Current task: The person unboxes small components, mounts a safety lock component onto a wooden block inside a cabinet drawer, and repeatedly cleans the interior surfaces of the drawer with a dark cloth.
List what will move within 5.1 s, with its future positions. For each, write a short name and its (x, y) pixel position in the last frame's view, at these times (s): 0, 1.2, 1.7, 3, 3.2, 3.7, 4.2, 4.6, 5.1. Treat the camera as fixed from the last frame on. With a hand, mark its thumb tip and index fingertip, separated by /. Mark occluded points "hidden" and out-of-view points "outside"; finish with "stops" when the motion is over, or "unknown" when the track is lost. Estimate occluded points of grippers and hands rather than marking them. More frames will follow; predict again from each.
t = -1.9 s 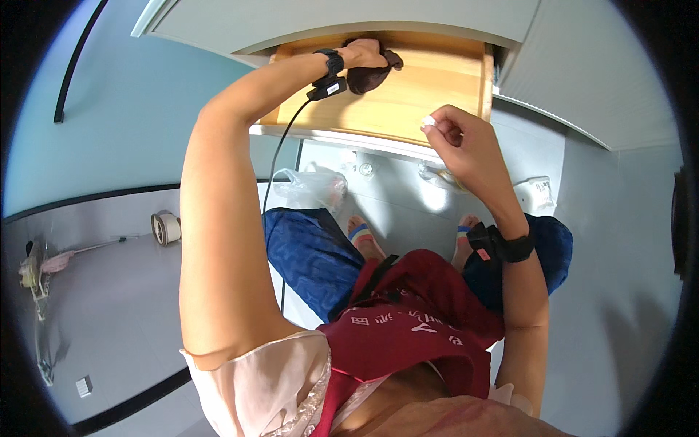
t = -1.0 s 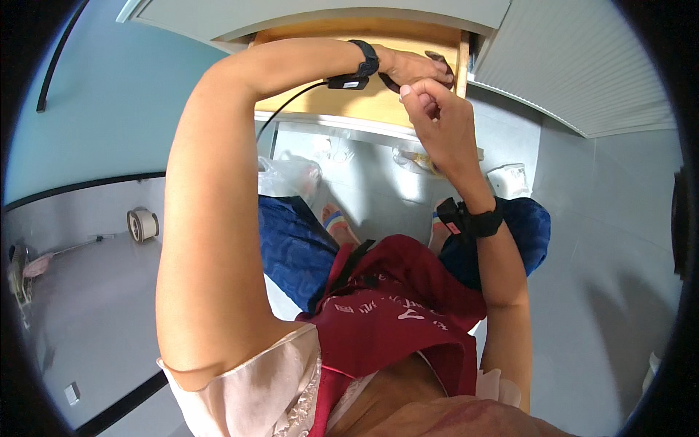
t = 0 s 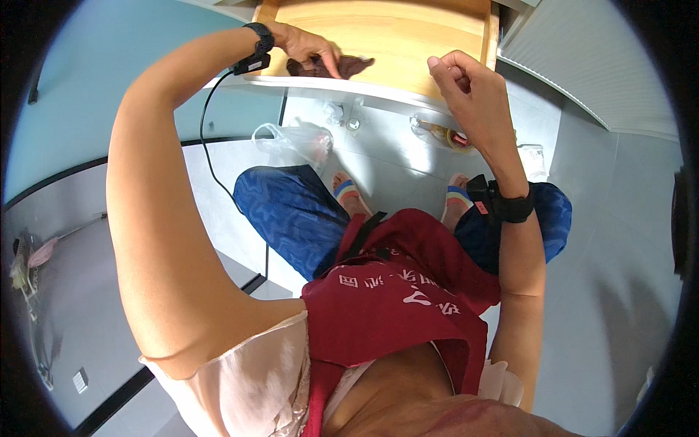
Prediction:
dark brown cloth: (332, 67) (346, 54) (381, 60) (284, 15) outside (381, 1) (460, 7) (335, 5) (294, 21)
left hand: (307, 72)/(342, 82) (314, 59)/(349, 40) (380, 58)/(408, 57) (297, 15)/(313, 7) (372, 10)/(387, 3) (401, 7)/outside (453, 10)/(451, 3) (304, 2)/(304, 3) (275, 4)/(272, 3)
right hand: (431, 64)/(440, 79) (422, 65)/(435, 78) (420, 67)/(432, 77) (420, 72)/(435, 85) (422, 75)/(439, 88) stops

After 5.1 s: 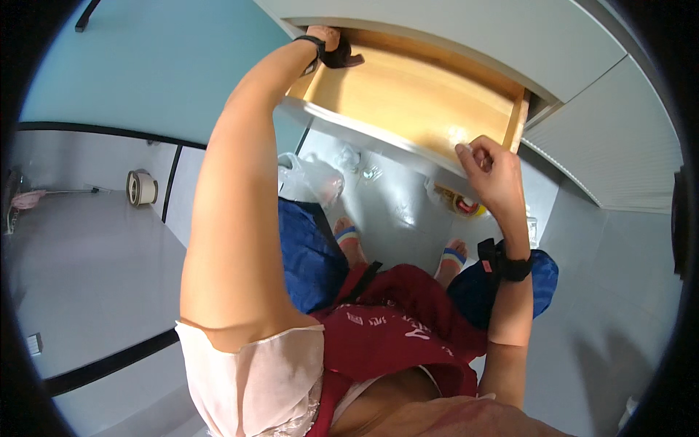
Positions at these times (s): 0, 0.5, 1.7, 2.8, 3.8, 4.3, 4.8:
dark brown cloth: (343, 55) (318, 71) (291, 76) (305, 78) (318, 69) (312, 82) (306, 93)
left hand: (331, 32)/(328, 30) (296, 75)/(299, 75) (271, 65)/(294, 59) (300, 59)/(314, 48) (314, 35)/(325, 24) (301, 67)/(299, 64) (289, 88)/(285, 88)
right hand: (463, 144)/(476, 158) (465, 145)/(477, 157) (464, 147)/(475, 156) (454, 173)/(478, 166) (452, 175)/(470, 138) stops

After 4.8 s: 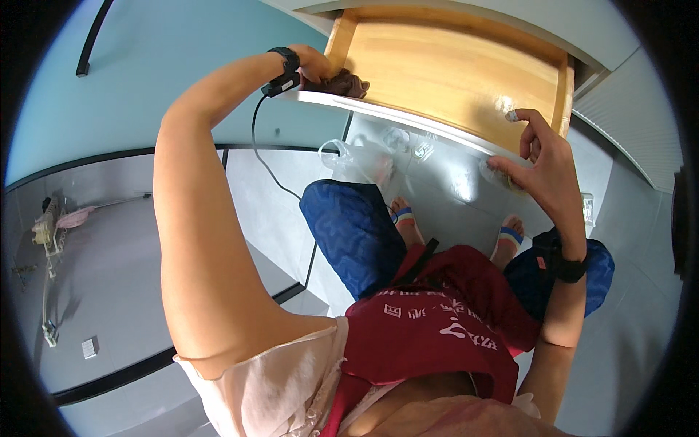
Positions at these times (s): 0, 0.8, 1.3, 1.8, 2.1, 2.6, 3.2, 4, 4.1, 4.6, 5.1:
dark brown cloth: (340, 84) (525, 129) (545, 137) (543, 114) (537, 115) (541, 108) (558, 167) (492, 120) (420, 95) (526, 139) (423, 104)
left hand: (321, 81)/(316, 82) (549, 129)/(558, 124) (542, 125)/(574, 134) (539, 113)/(573, 114) (545, 100)/(575, 100) (556, 99)/(579, 95) (540, 160)/(545, 164) (465, 114)/(435, 111) (416, 93)/(386, 95) (573, 150)/(551, 165) (408, 86)/(392, 100)
right hand: (496, 163)/(515, 122) (545, 132)/(554, 122) (577, 183)/(585, 177) (565, 185)/(589, 173) (566, 186)/(591, 180) (565, 183)/(594, 167) (562, 182)/(594, 159) (560, 173)/(588, 151) (559, 172)/(587, 149) (560, 176)/(587, 150) (558, 185)/(580, 160)

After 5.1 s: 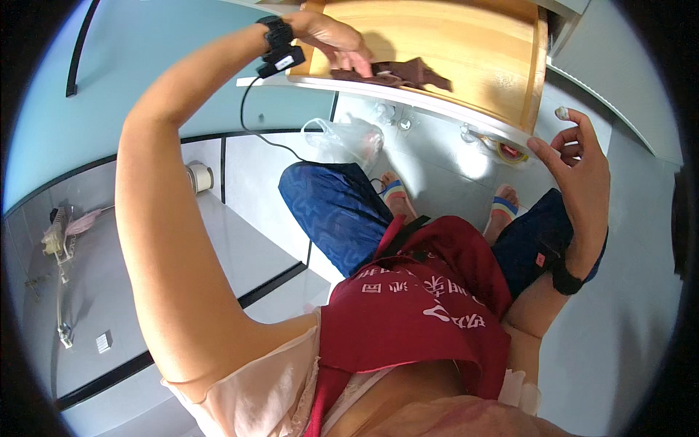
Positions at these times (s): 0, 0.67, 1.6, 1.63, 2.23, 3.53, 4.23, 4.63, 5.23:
dark brown cloth: (393, 74) (328, 65) (465, 84) (479, 90) (519, 95) (517, 107) (352, 37) (483, 31) (491, 36)
wooden drawer with white front: (421, 52) (433, 67) (428, 49) stops
left hand: (375, 58)/(363, 73) (284, 72)/(297, 68) (451, 97)/(454, 78) (466, 104)/(470, 83) (509, 92)/(526, 81) (510, 116)/(524, 112) (355, 33)/(371, 25) (448, 41)/(472, 24) (498, 44)/(513, 39)
right hand: (536, 147)/(563, 121) (570, 135)/(578, 111) (504, 12)/(510, 18) (504, 13)/(511, 19) outside/(514, 18) outside/(510, 11) outside/(508, 11) (515, 4)/(518, 8) outside

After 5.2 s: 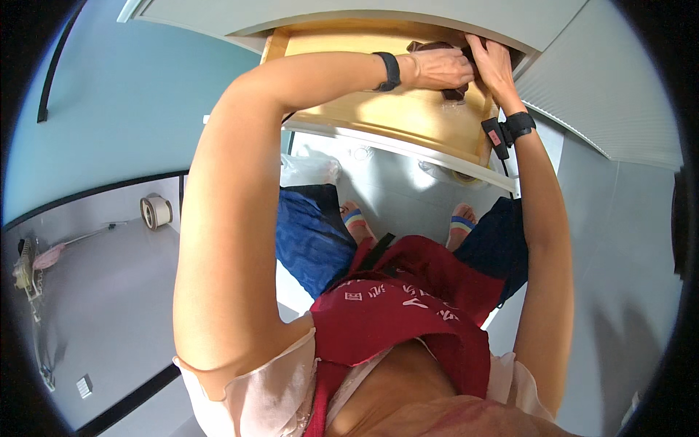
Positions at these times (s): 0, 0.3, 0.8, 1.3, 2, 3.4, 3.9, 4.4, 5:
dark brown cloth: (446, 70) (363, 52) (390, 68) (418, 69) (333, 51) (372, 115) (449, 124) (425, 119) (464, 75)
left hand: (452, 77)/(466, 72) (359, 54)/(372, 41) (383, 78)/(416, 63) (422, 73)/(448, 64) (317, 50)/(319, 36) (395, 117)/(379, 119) (439, 115)/(444, 120) (392, 123)/(435, 138) (455, 71)/(472, 73)
right hand: (468, 34)/(473, 32) (470, 36)/(475, 35) (467, 34)/(469, 39) (470, 34)/(469, 45) (471, 39)/(473, 47) (466, 39)/(467, 53) (464, 38)/(468, 51) (467, 39)/(470, 51) (470, 36)/(476, 34)

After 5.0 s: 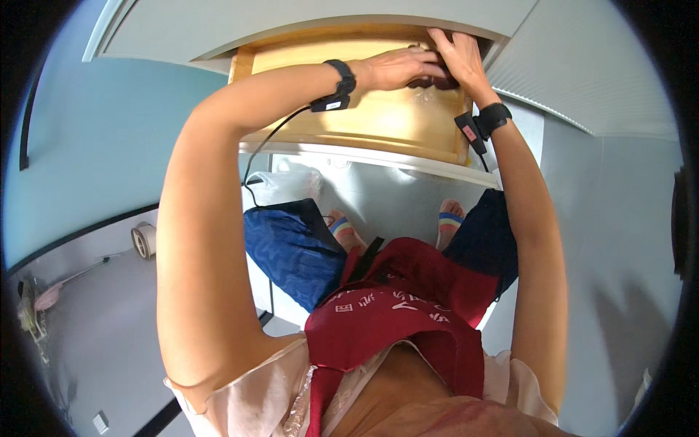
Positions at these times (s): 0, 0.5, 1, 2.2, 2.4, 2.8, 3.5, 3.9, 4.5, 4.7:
dark brown cloth: (435, 71) (298, 58) (336, 89) (360, 68) (268, 67) (362, 53) (397, 35) (271, 47) (256, 98) (258, 111)
left hand: (425, 68)/(442, 68) (281, 71)/(299, 43) (363, 100)/(379, 70) (361, 70)/(368, 44) (277, 65)/(268, 49) (386, 60)/(383, 50) (351, 36)/(367, 25) (263, 39)/(270, 25) (235, 114)/(239, 112) (232, 133)/(234, 131)
right hand: (437, 30)/(443, 27) (436, 32)/(442, 23) (443, 34)/(444, 27) (447, 36)/(448, 33) (427, 28)/(429, 21) (433, 29)/(440, 26) (434, 30)/(443, 28) (437, 30)/(447, 27) (427, 32)/(436, 24) (421, 32)/(430, 31)

